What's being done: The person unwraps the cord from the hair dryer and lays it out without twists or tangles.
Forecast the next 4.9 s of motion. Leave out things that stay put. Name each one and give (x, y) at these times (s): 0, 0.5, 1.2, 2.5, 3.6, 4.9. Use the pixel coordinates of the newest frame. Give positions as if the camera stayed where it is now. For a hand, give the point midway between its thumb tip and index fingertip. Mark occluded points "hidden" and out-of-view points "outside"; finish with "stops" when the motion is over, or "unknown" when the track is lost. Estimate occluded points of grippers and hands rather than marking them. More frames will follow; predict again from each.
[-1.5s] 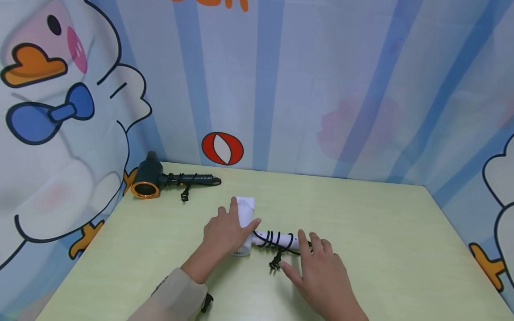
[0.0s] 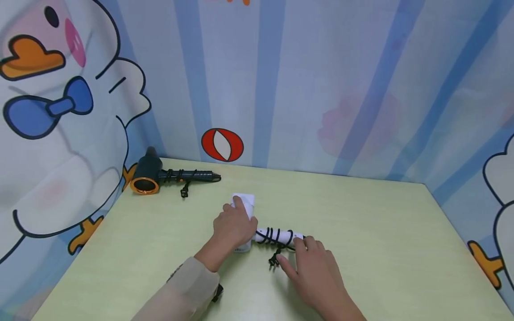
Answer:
white hair dryer with black cord: (261, 235) (261, 235) (261, 235) (253, 228) (252, 229) (242, 229)
left hand: (245, 204) (245, 204) (246, 204) (237, 198) (239, 196) (226, 196)
right hand: (284, 243) (273, 252) (271, 252) (281, 242) (286, 228) (294, 212)

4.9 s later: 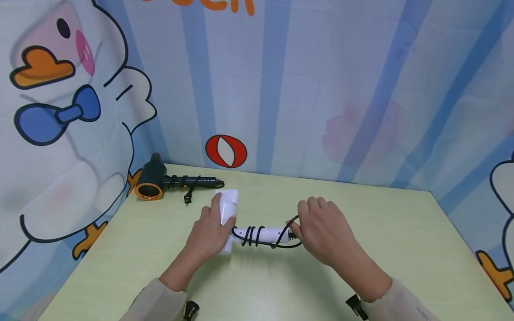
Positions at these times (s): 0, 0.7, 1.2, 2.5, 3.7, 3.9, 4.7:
right hand: (297, 219) (292, 236) (291, 242) (303, 233) (305, 220) (304, 222) (300, 238)

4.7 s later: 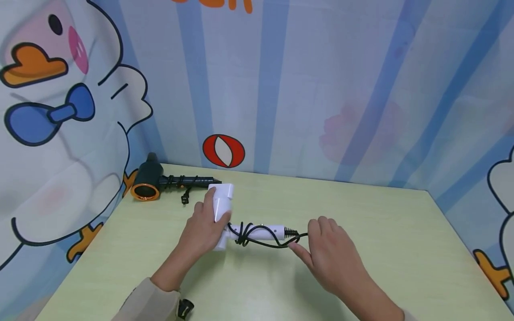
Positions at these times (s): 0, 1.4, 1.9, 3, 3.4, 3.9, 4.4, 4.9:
right hand: (299, 238) (301, 244) (307, 238) (316, 213) (317, 207) (319, 216) (319, 234) (321, 246)

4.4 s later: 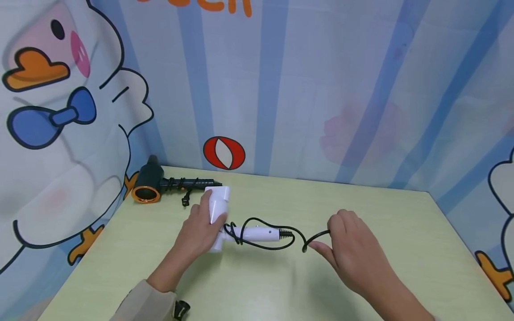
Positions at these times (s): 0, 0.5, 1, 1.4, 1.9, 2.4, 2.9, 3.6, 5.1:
right hand: (319, 236) (321, 247) (323, 248) (326, 244) (339, 235) (348, 237) (366, 238) (366, 238) (327, 212)

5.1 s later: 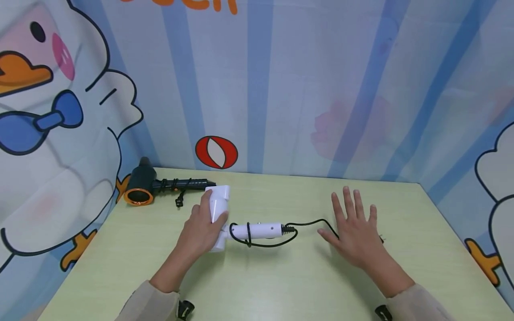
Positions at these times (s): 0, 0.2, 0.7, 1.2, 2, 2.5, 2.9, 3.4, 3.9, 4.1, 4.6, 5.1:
right hand: (320, 208) (310, 208) (291, 212) (292, 213) (297, 221) (301, 217) (303, 208) (303, 208) (303, 221) (302, 228) (298, 238) (299, 239)

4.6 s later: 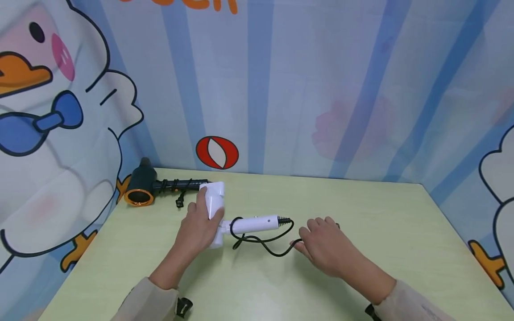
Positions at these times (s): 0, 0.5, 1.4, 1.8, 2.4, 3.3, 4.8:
white hair dryer with black cord: (234, 226) (234, 224) (237, 229) (239, 231) (241, 238) (237, 236) (230, 232)
left hand: (217, 195) (216, 193) (220, 194) (223, 196) (227, 201) (223, 201) (214, 201)
right hand: (299, 240) (301, 240) (302, 221) (300, 213) (302, 191) (309, 200) (353, 216)

